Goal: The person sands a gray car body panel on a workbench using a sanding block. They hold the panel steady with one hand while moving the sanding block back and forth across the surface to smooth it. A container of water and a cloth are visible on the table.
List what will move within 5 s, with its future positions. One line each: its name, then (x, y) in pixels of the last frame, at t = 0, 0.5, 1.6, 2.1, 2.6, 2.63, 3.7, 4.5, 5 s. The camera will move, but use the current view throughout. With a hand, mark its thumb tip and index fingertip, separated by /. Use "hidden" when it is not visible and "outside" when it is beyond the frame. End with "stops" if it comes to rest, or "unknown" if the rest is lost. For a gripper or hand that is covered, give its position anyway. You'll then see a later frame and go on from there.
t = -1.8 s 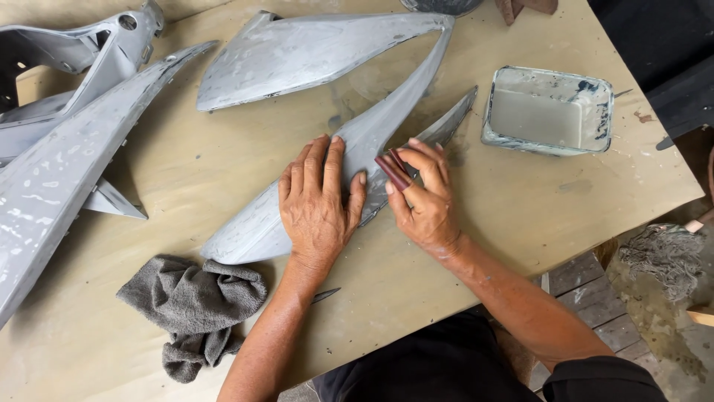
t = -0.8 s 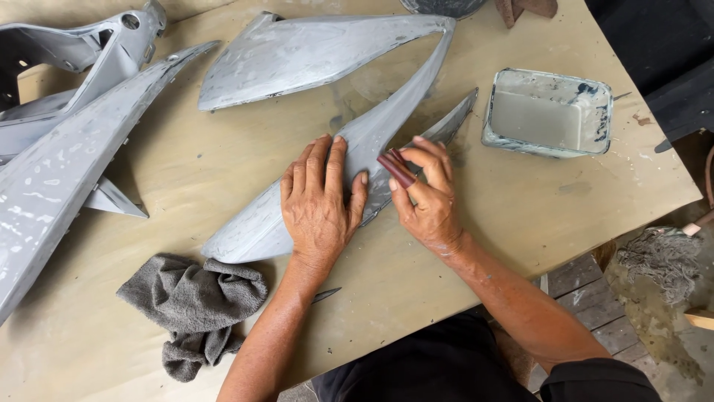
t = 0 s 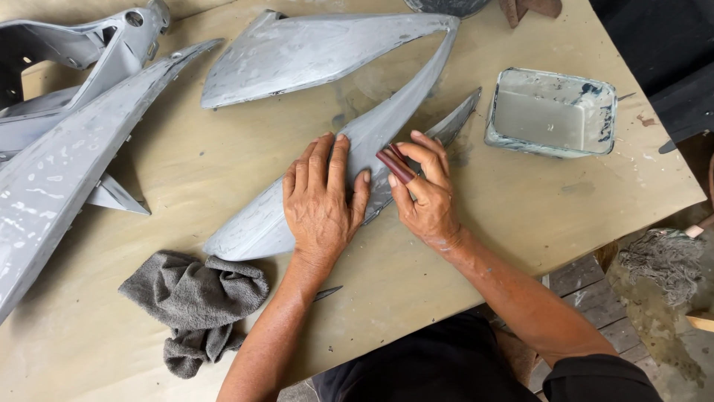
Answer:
folded maroon sandpaper: (396, 164) (400, 169) (398, 159) (395, 166) (404, 161) (410, 156) (402, 163) (429, 141) (441, 132)
right hand: (391, 172)/(384, 154) (395, 176)/(388, 158) (392, 166)/(385, 146) (390, 174)/(384, 155) (399, 169)/(395, 154) (404, 165)/(400, 150) (398, 171)/(393, 154) (423, 151)/(419, 139) (431, 142)/(431, 130)

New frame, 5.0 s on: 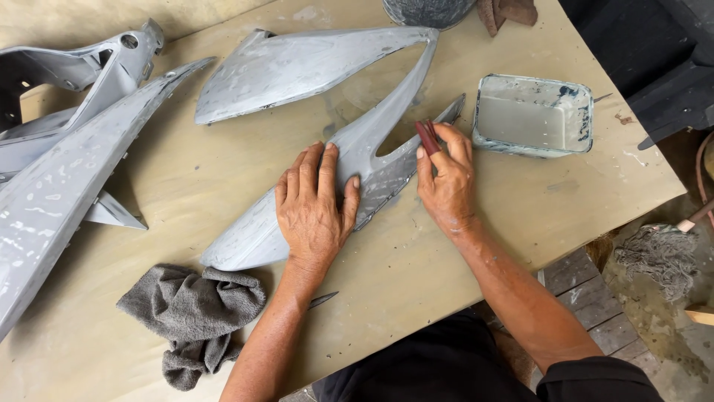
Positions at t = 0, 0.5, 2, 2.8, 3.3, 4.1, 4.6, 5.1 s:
folded maroon sandpaper: (428, 137) (399, 166) (397, 166) (385, 175) (423, 148) (523, 118) (530, 120) (499, 100)
left hand: (357, 174)/(335, 144) (357, 175)/(338, 142) (356, 175)/(337, 144) (356, 174)/(338, 143) (357, 177)/(338, 144) (529, 172)/(521, 138) (506, 147)/(503, 147) (450, 156)/(445, 128)
right hand: (419, 148)/(418, 136) (391, 177)/(387, 160) (390, 177)/(386, 162) (382, 184)/(377, 171) (421, 161)/(415, 146) (532, 141)/(523, 125) (530, 137)/(535, 134) (498, 109)/(499, 107)

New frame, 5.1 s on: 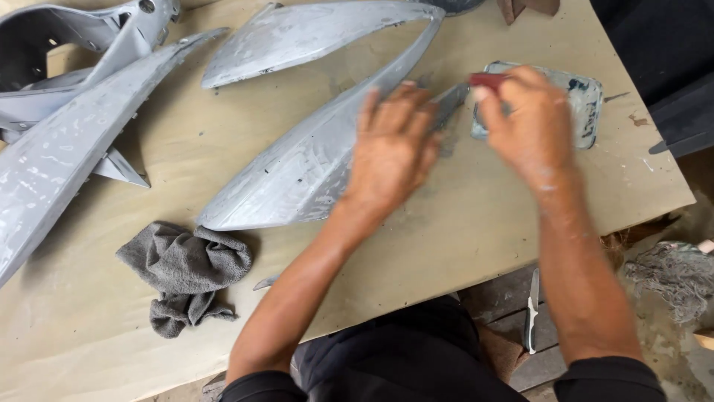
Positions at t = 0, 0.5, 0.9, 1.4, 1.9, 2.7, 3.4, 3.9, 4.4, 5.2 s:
folded maroon sandpaper: (488, 82) (370, 143) (376, 146) (381, 145) (372, 143) (372, 151) (371, 143) (392, 131) (372, 147) (387, 133)
left hand: (434, 135)/(431, 106) (349, 138)/(330, 101) (351, 138)/(330, 104) (351, 141)/(329, 106) stops
right hand: (486, 90)/(488, 89) (368, 162)/(366, 143) (370, 162)/(370, 145) (374, 159)/(373, 140) (365, 155)/(364, 137) (364, 161)/(363, 148) (367, 153)/(362, 134) (387, 144)/(384, 126) (366, 158)/(363, 145) (381, 139)/(380, 133)

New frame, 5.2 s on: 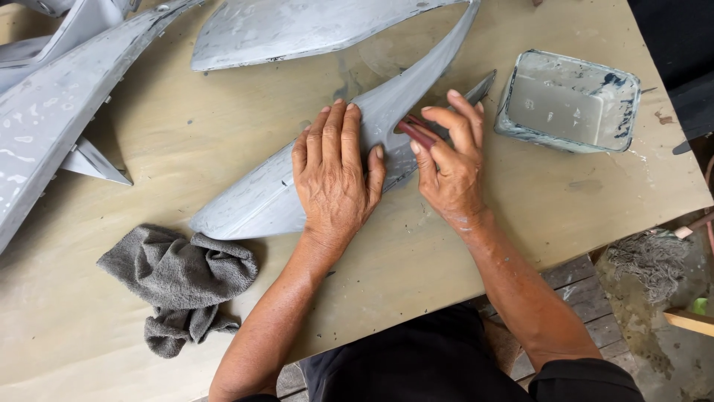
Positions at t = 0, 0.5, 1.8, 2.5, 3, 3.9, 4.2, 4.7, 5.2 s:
folded maroon sandpaper: (417, 132) (412, 143) (396, 156) (401, 144) (402, 154) (400, 153) (401, 149) (403, 141) (403, 151)
right hand: (411, 139)/(408, 132) (402, 153)/(400, 138) (391, 166)/(386, 150) (394, 153)/(390, 135) (395, 165)/(391, 148) (393, 165)/(388, 145) (394, 162)/(388, 144) (396, 152)/(390, 130) (399, 161)/(391, 139)

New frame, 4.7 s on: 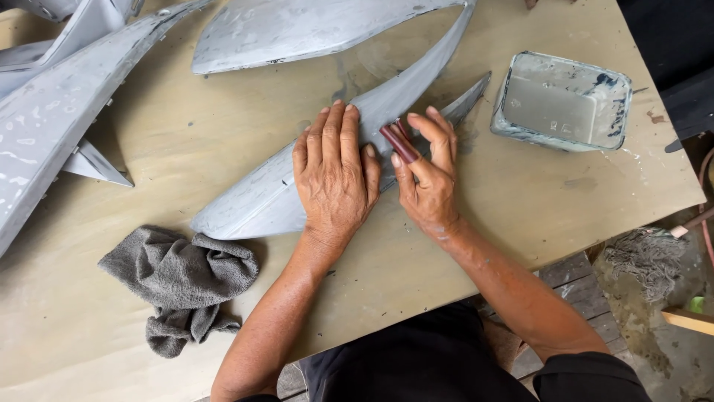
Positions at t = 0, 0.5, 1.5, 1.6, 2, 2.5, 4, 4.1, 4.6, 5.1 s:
folded maroon sandpaper: (400, 142) (401, 151) (405, 152) (417, 145) (410, 151) (405, 151) (405, 154) (403, 151) (405, 153) (436, 135)
right hand: (394, 153)/(388, 131) (397, 161)/(389, 140) (399, 161)/(392, 143) (410, 156)/(405, 137) (402, 163)/(398, 146) (400, 163)/(393, 148) (400, 165)/(393, 151) (398, 163)/(393, 147) (401, 164)/(394, 150) (428, 146)/(420, 125)

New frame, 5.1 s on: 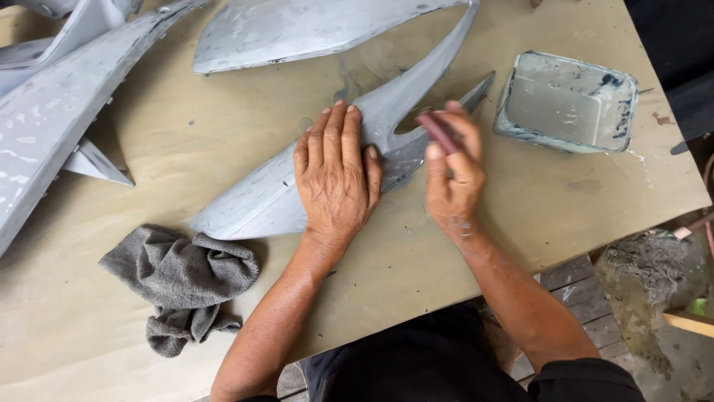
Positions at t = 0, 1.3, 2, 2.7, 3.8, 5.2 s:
folded maroon sandpaper: (440, 133) (418, 143) (425, 135) (425, 135) (462, 109) (405, 150)
left hand: (372, 146)/(355, 106) (373, 146)/(353, 105) (390, 146)/(359, 103) (390, 146)/(359, 103) (391, 145)/(360, 103) (381, 141)/(358, 101)
right hand: (432, 144)/(423, 122) (414, 152)/(411, 134) (421, 147)/(417, 133) (419, 148)/(418, 133) (452, 124)/(449, 106) (402, 163)/(398, 147)

